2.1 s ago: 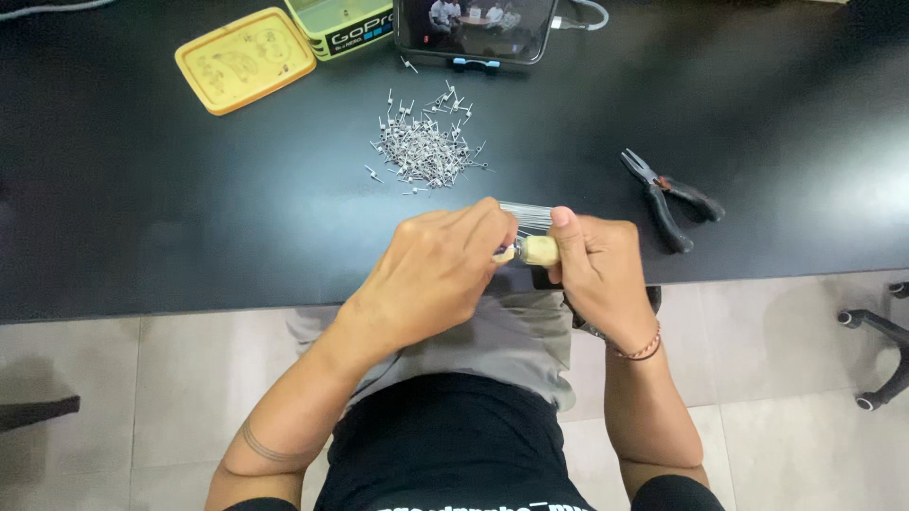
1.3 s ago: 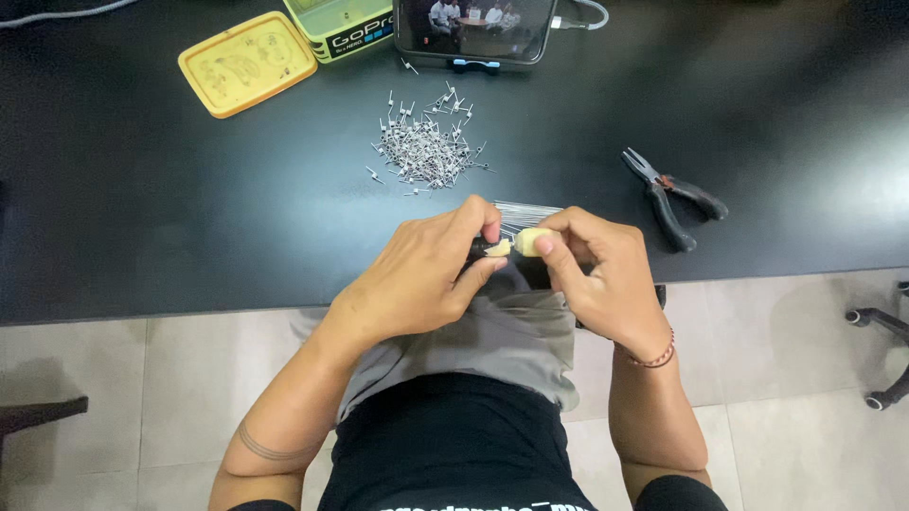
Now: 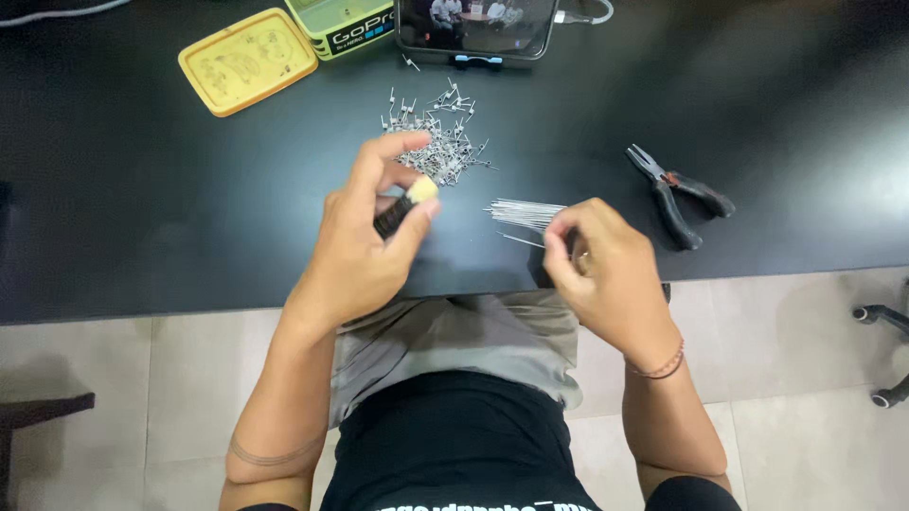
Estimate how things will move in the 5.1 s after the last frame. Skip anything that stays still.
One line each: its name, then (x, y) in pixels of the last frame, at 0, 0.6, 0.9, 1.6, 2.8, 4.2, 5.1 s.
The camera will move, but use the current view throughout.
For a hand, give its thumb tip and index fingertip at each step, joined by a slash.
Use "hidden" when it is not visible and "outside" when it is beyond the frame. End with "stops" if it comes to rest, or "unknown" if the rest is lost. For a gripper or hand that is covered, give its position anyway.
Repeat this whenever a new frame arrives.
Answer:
black-handled coiling rod with yellow tape: (415, 196) (486, 314) (489, 312) (476, 256) (491, 254) (491, 247) (443, 250)
brown winding tool with yellow tape: (584, 260) (595, 299) (594, 300) (556, 240) (536, 250) (543, 237) (606, 266)
short metal wire: hidden (507, 313) (508, 311) (506, 267) (509, 275) (510, 239) hidden
left hand: (425, 204)/(422, 138) (496, 317)/(497, 305) (495, 313)/(496, 305) (477, 273)/(493, 250) (493, 266)/(515, 239) (495, 263)/(491, 235) (463, 257)/(442, 224)
right hand: (553, 245)/(550, 246) (544, 272)/(522, 287) (539, 272)/(521, 292) (571, 254)/(565, 236) (531, 266)/(544, 237) (538, 246)/(541, 221) (574, 248)/(566, 247)

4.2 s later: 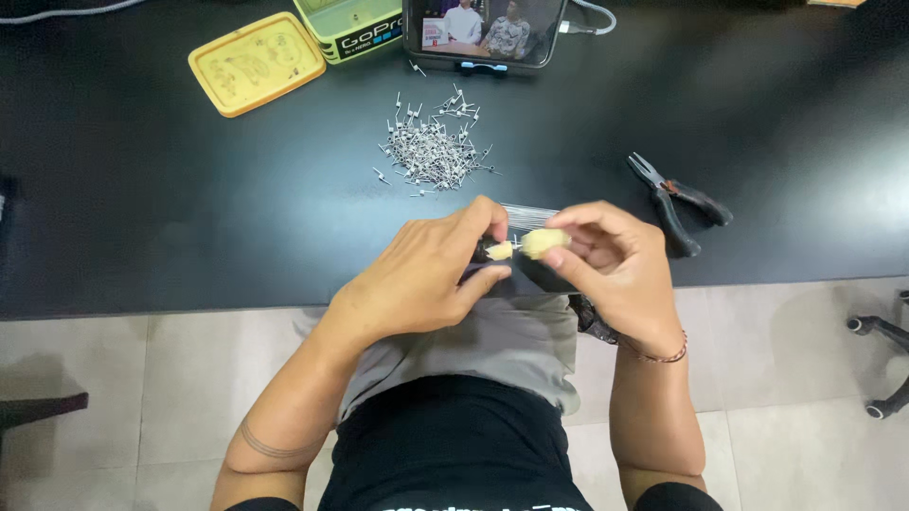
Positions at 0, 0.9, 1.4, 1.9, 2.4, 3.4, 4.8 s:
black-handled coiling rod with yellow tape: (497, 251) (451, 253) (495, 316) (480, 267) (485, 261) (492, 260) (499, 252)
brown winding tool with yellow tape: (547, 243) (610, 272) (609, 309) (583, 307) (552, 251) (535, 258) (538, 246)
short metal wire: hidden (542, 235) (513, 317) (504, 275) (512, 271) (508, 280) (515, 249)
left hand: (500, 267)/(497, 239) (470, 261)/(450, 228) (504, 322)/(498, 312) (487, 282)/(503, 264) (486, 277)/(501, 255) (494, 271)/(507, 251) (501, 260)/(509, 233)
right hand: (542, 251)/(545, 227) (578, 254)/(570, 252) (553, 277)/(529, 296) (532, 294)/(513, 283) (559, 270)/(568, 241) (529, 275)/(548, 250) (547, 243)/(547, 233)

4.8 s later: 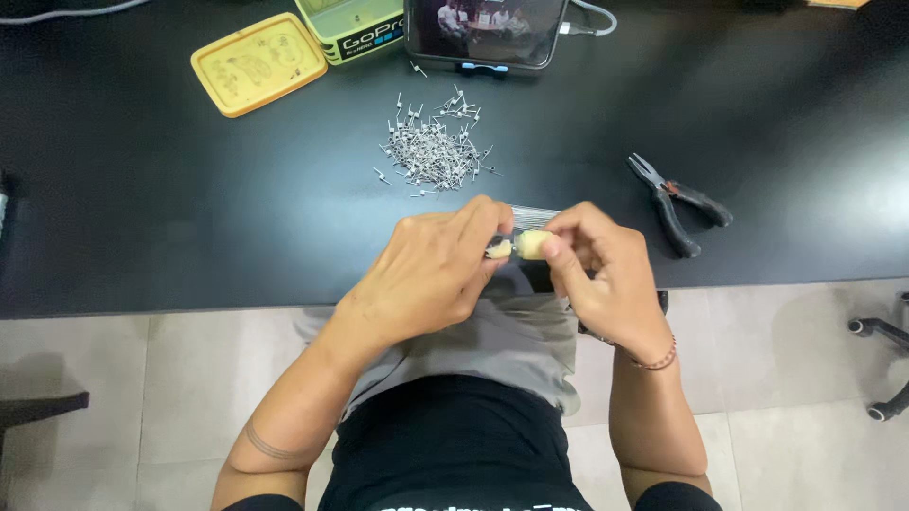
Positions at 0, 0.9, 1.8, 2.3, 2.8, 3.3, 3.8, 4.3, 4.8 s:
black-handled coiling rod with yellow tape: (498, 250) (502, 255) (414, 168) (469, 288) (449, 264) (463, 266) (487, 317) (490, 314) (473, 264)
brown winding tool with yellow tape: (537, 244) (540, 249) (588, 267) (619, 279) (598, 267) (614, 262) (581, 307) (584, 308) (553, 253)
short metal wire: hidden hidden (529, 255) (527, 269) (508, 254) (547, 234) (505, 321) (506, 315) (504, 275)
left hand: (500, 258)/(508, 231) (497, 264)/(497, 247) (452, 192)/(398, 150) (471, 304)/(476, 272) (494, 261)/(487, 254) (491, 281)/(489, 246) (491, 319)/(492, 307) (492, 316)/(491, 306) (480, 279)/(491, 258)
right hand: (546, 241)/(546, 231) (550, 226)/(545, 272) (523, 299)/(543, 261) (570, 255)/(558, 263) (551, 248)/(543, 253) (567, 236)/(555, 238) (540, 286)/(518, 302) (535, 282)/(518, 298) (560, 276)/(528, 272)

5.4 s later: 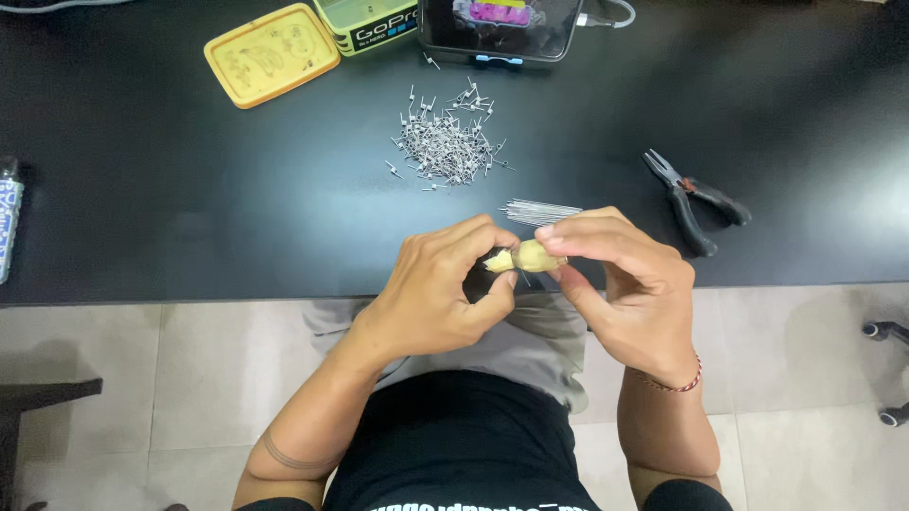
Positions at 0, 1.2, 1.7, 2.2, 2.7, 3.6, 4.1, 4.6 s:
black-handled coiling rod with yellow tape: (497, 263) (504, 255) (506, 250) (477, 210) (457, 193) (501, 319) (505, 318) (490, 263)
brown winding tool with yellow tape: (540, 255) (545, 251) (545, 247) (591, 219) (602, 247) (627, 311) (618, 309) (573, 277)
short metal wire: (521, 273) (523, 251) (523, 243) hidden hidden hidden hidden hidden
short metal wire: hidden hidden hidden hidden (538, 228) (528, 323) (522, 319) (521, 273)
left hand: (505, 274)/(512, 258) (510, 266)/(509, 243) (504, 258)/(509, 235) (497, 243)/(488, 198) (489, 221)/(447, 176) (506, 324)/(511, 312) (507, 326)/(513, 313) (492, 280)/(512, 258)
right hand: (551, 262)/(551, 246) (544, 251)/(550, 241) (551, 233)/(551, 237) (593, 223)/(582, 192) (564, 230)/(564, 234) (560, 281)/(545, 286) (560, 279)/(538, 297) (543, 304)/(523, 272)

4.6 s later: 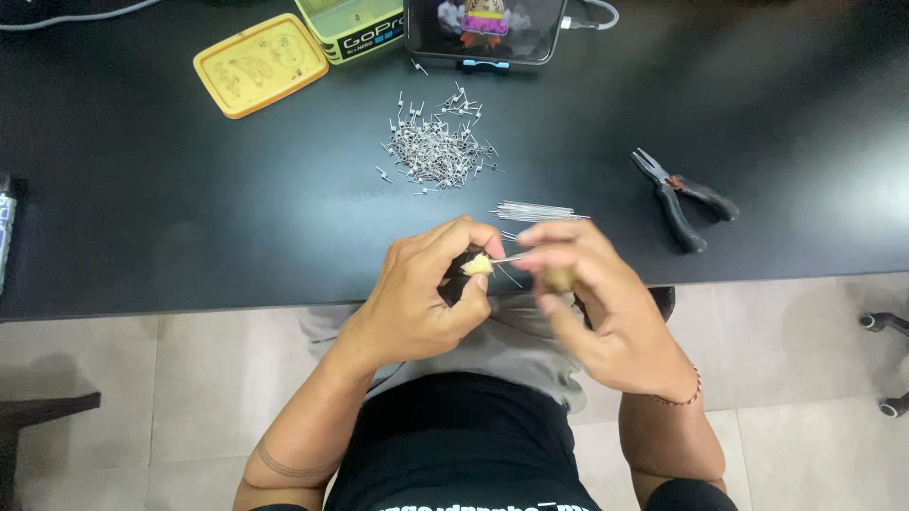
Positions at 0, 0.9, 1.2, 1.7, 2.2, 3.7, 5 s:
black-handled coiling rod with yellow tape: (476, 265) (487, 271) (496, 267) (493, 260) (487, 254) (453, 273) (474, 256)
brown winding tool with yellow tape: (558, 277) (530, 264) (528, 260) (530, 254) (524, 248) (609, 271) (560, 266)
short metal wire: hidden hidden hidden hidden hidden (527, 249) (504, 267)
left hand: (478, 282)/(497, 260) (490, 286)/(492, 267) (491, 276)/(522, 244) (492, 265)/(516, 242) (486, 261)/(501, 248) (455, 281)/(462, 254) (474, 274)/(494, 251)
right hand: (530, 304)/(509, 273) (528, 267)/(538, 253) (555, 230)/(528, 257) (534, 254)/(535, 229) (530, 262)/(535, 234) (563, 249)/(553, 230) (533, 294)/(514, 260)

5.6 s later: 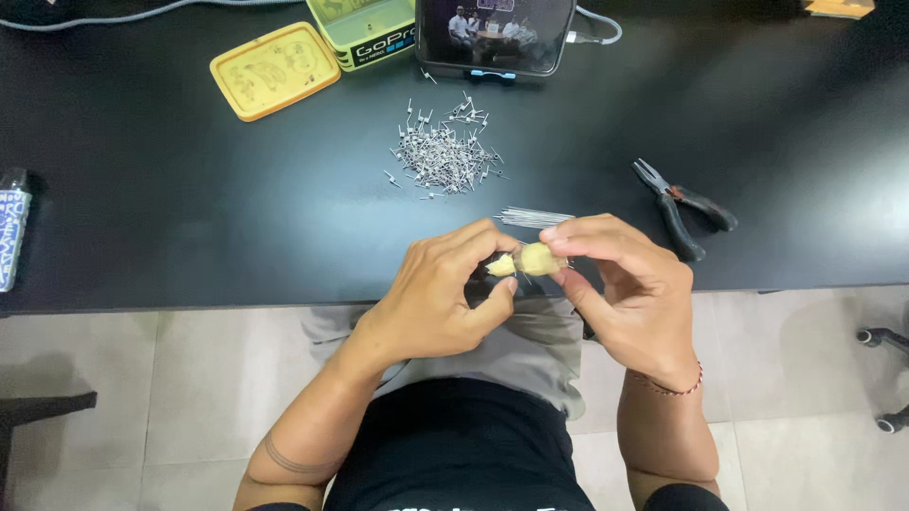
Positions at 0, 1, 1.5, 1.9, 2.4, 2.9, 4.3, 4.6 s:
black-handled coiling rod with yellow tape: (498, 265) (510, 265) (506, 262) (500, 259) (475, 211) (443, 171) (489, 271) (484, 266)
brown winding tool with yellow tape: (541, 258) (546, 261) (540, 257) (537, 257) (584, 239) hidden (590, 306) (559, 252)
short metal wire: (521, 274) (525, 264) (518, 260) (517, 254) hidden hidden hidden hidden
short metal wire: (531, 242) (531, 242) (531, 242) (531, 242) (531, 242) (532, 243) (510, 278) (515, 276)
left hand: (507, 283)/(515, 261) (505, 275)/(537, 243) (502, 269)/(534, 241) (500, 260)/(502, 244) (473, 237)/(486, 201) (438, 194)/(443, 152) (496, 284)/(511, 266) (493, 279)/(506, 262)
right hand: (554, 270)/(553, 246) (563, 222)/(564, 287) (564, 223)/(556, 284) (548, 224)/(555, 290) (585, 241)/(568, 213) (552, 263)/(555, 264) (541, 297)/(519, 295) (564, 270)/(544, 269)

